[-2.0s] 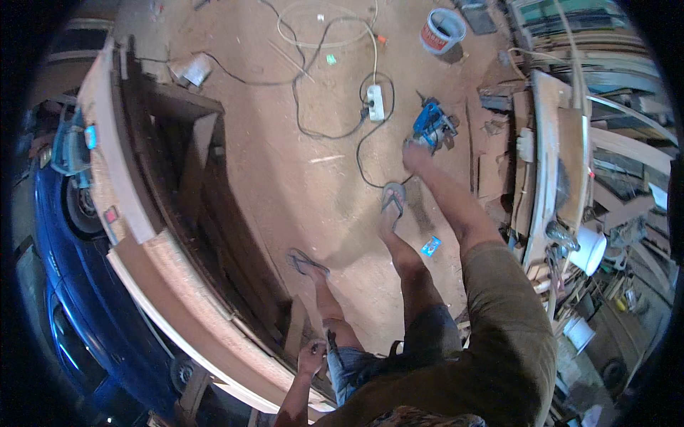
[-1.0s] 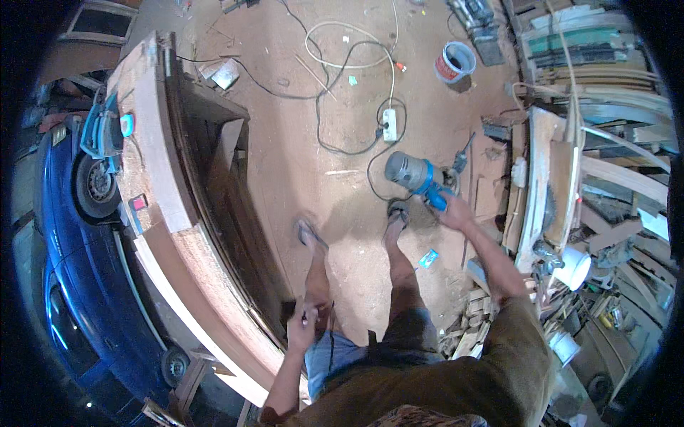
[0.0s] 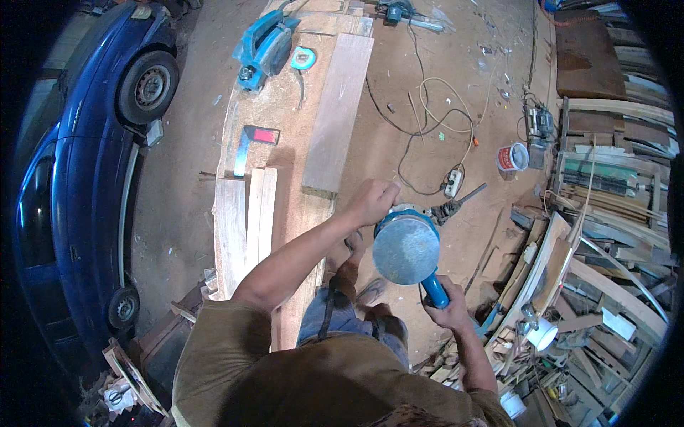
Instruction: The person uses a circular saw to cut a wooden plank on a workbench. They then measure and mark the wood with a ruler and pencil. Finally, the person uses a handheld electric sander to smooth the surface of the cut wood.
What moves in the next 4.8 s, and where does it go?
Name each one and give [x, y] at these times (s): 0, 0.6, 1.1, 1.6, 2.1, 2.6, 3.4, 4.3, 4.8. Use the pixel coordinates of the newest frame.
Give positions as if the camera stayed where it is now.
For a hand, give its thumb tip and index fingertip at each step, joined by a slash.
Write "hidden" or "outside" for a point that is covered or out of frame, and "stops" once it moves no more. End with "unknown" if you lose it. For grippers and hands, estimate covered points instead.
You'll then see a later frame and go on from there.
blue and silver electric router: [408, 243] [404, 265] [365, 227] [385, 222] [375, 225] [365, 212] [314, 224] [391, 230] [332, 216]
left hand: [397, 186]/[392, 202] [407, 205]/[391, 214] [384, 175]/[367, 181] [355, 157]/[335, 120] [359, 150]/[335, 113] [361, 130]/[337, 89] [349, 120]/[328, 88] [354, 122]/[331, 88] [355, 123]/[333, 89]
right hand: [423, 303]/[428, 280] [394, 310]/[398, 304] [349, 274]/[355, 264] [373, 276]/[380, 268] [364, 275]/[366, 272] [351, 260]/[353, 256] [302, 274]/[315, 265] [355, 279]/[363, 277] [315, 265]/[326, 259]

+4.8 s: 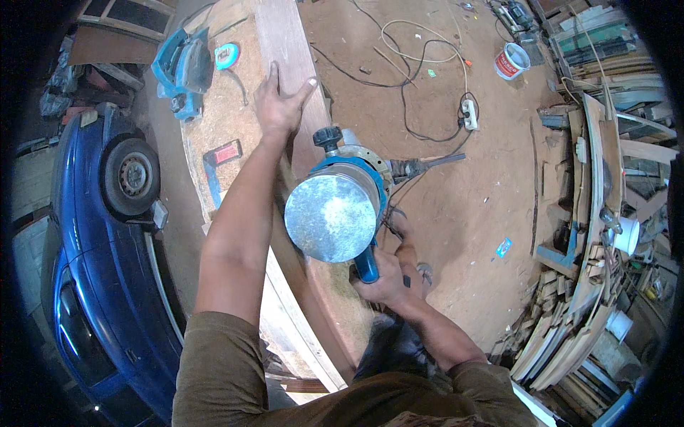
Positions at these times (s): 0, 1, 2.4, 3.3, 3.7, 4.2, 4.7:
blue and silver electric router: [340, 205] [317, 174] [332, 86] [305, 17] outside outside outside
grooved wooden plank: [291, 75] [287, 58] [290, 74] [291, 83] stops
left hand: [316, 86]/[273, 66] [289, 79]/[263, 70] [271, 87]/[270, 78] [276, 86]/[272, 77] stops
right hand: [351, 277]/[361, 263] [338, 252]/[347, 237] [332, 178]/[341, 161] [314, 93]/[319, 83] [304, 60]/[307, 51] [296, 35]/[298, 30] [295, 23]/[297, 18]

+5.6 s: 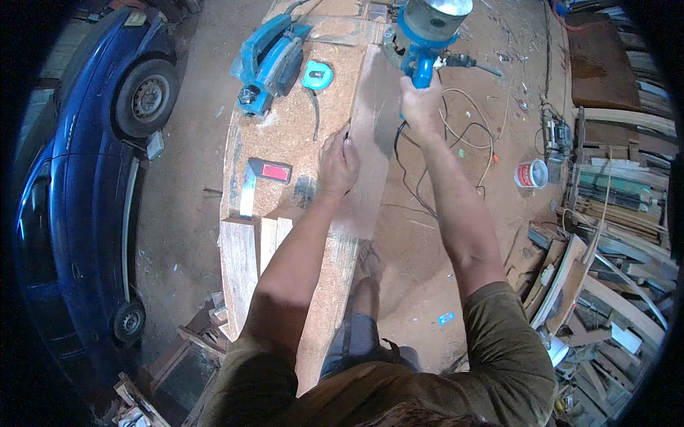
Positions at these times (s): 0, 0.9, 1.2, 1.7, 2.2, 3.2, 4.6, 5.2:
blue and silver electric router: [427, 30] [443, 317] [444, 337] [446, 310] [444, 304] [447, 326] [435, 270] [392, 252]
grooved wooden plank: [370, 142] [369, 150] [366, 152] [349, 137] [286, 211] [323, 209] [368, 153] [369, 155]
left hand: [349, 143]/[348, 127] [377, 164]/[354, 139] [374, 162]/[360, 141] [349, 122]/[356, 127] [311, 222]/[297, 186] [337, 257]/[311, 240] [380, 154]/[350, 118] [382, 156]/[349, 120]
right hand: [403, 82]/[410, 75] [441, 336]/[447, 331] [442, 357]/[450, 347] [448, 338]/[452, 326] [445, 329]/[452, 318] [449, 349]/[455, 340] [409, 325]/[415, 320] [357, 303]/[367, 291]

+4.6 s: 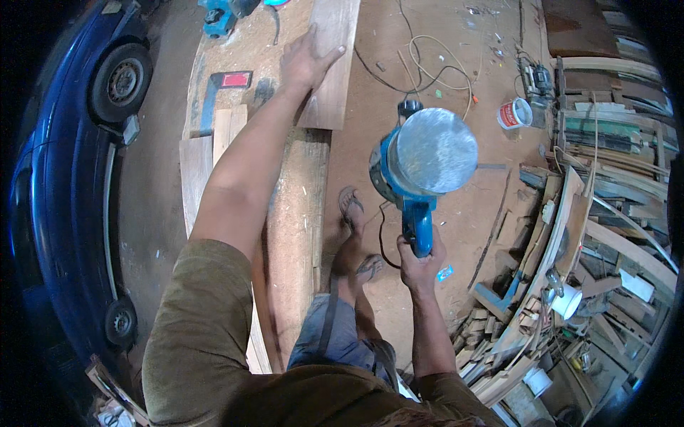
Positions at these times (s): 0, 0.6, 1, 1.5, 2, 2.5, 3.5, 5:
blue and silver electric router: [421, 160] [368, 150] [360, 141] [317, 113] [319, 79] [341, 51] outside outside
grooved wooden plank: [331, 56] [332, 55] [334, 46] [338, 25] [341, 11] [332, 4] [329, 45] [334, 44]
left hand: [344, 51]/[311, 27] [345, 51]/[310, 26] [346, 52]/[306, 29] [333, 47]/[316, 35] [319, 54]/[314, 48] [313, 52]/[310, 48] [314, 48]/[310, 38] [315, 49]/[310, 40]
right hand: [401, 239]/[408, 231] [333, 219]/[344, 203] [322, 216]/[333, 205] [312, 194]/[325, 180] [312, 166]/[325, 150] [321, 129]/[334, 114] [349, 27]/[358, 23] outside

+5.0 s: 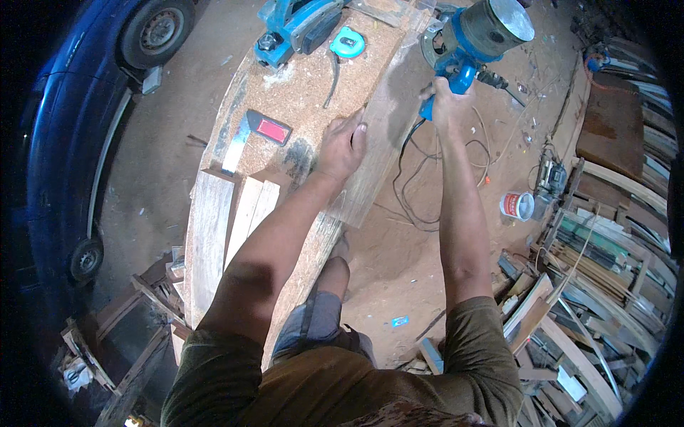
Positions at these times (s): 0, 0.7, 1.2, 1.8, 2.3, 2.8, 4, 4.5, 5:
blue and silver electric router: [476, 37] [476, 154] [411, 343] [401, 352] [412, 354] hidden [408, 356] [427, 356] [420, 349]
grooved wooden plank: [383, 130] [387, 121] [388, 173] [496, 421] outside outside outside [417, 411] [418, 416]
left hand: [363, 129]/[361, 112] [381, 149]/[365, 110] [389, 215]/[365, 158] outside/[489, 395] outside outside outside/[427, 414] [417, 419]/[429, 393] outside/[437, 401]
right hand: [438, 78]/[445, 70] [455, 208]/[463, 195] [403, 353]/[405, 353] [391, 361]/[393, 360] [404, 369]/[405, 367] [421, 379]/[423, 377] [400, 368]/[399, 368] [423, 373]/[424, 373] [414, 361]/[418, 360]

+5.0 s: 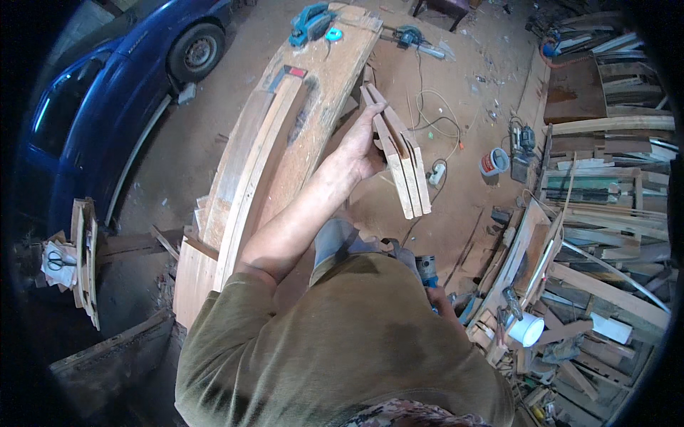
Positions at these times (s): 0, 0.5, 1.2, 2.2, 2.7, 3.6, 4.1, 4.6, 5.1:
blue and silver electric router: [427, 273] [410, 287] [440, 295] [418, 285] [421, 270] [406, 288] [384, 346] [380, 359] [391, 367]
grooved wooden plank: [395, 147] [409, 152] [448, 87] [434, 90] [351, 110] [385, 123] [462, 221] [520, 293] [529, 337]
left hand: [382, 104]/[400, 120] [405, 109]/[415, 126] [468, 147]/[432, 88] [434, 129]/[419, 82] [352, 121]/[342, 99] [386, 122]/[388, 117] [469, 226]/[466, 211] [520, 302]/[524, 282] [518, 348]/[532, 335]
right hand: [424, 287]/[429, 291] [402, 292]/[403, 294] [432, 285]/[434, 287] [410, 295]/[407, 299] [415, 285]/[410, 291] [394, 292]/[395, 296] [373, 345]/[375, 344] [368, 361]/[367, 361] [383, 372]/[377, 370]

